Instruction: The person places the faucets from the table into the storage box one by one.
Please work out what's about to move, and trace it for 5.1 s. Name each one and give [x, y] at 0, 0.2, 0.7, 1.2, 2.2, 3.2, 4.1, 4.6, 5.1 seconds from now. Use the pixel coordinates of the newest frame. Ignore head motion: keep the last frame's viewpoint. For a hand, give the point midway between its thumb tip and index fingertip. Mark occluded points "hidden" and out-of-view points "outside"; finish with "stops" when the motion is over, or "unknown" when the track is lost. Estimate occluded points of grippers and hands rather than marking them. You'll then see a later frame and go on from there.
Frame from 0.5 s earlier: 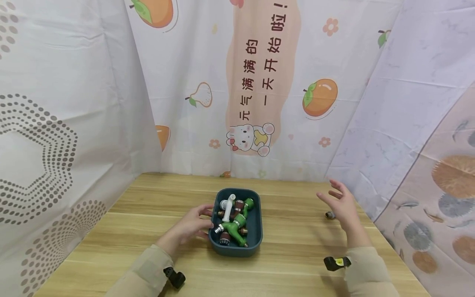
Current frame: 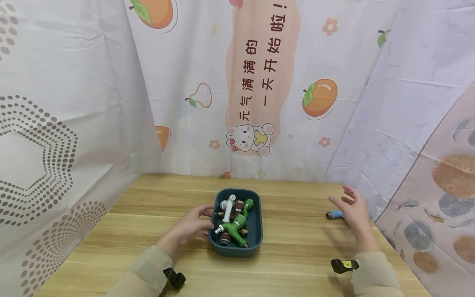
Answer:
blue faucet: [339, 215] [339, 215] [339, 215] [339, 215] [344, 213] [344, 213] [342, 211] [341, 210] [335, 205]
right hand: [339, 191] [342, 193] [351, 199] [356, 205] [353, 216] [352, 218] [353, 218] [351, 217] [346, 212]

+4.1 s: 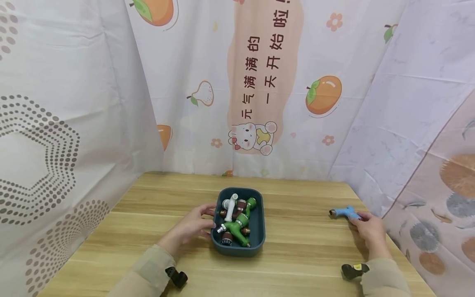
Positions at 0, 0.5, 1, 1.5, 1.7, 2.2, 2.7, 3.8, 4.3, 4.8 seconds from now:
blue faucet: [347, 213] [345, 211] [339, 205] [331, 199] [325, 195] [318, 189] [313, 187] [295, 187] [285, 188] [275, 191]
right hand: [357, 218] [355, 216] [350, 211] [340, 204] [335, 200] [327, 191] [322, 188] [303, 188] [293, 189] [282, 190]

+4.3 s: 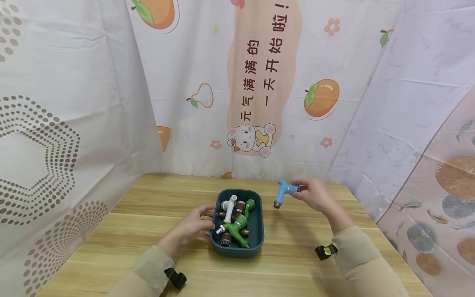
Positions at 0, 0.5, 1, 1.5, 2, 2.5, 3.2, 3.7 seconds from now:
blue faucet: [284, 190] [273, 192] [266, 196] [259, 201] [255, 208] [255, 216] [251, 218] [251, 218]
right hand: [292, 190] [281, 191] [272, 194] [264, 199] [259, 205] [254, 212] [255, 211] unknown

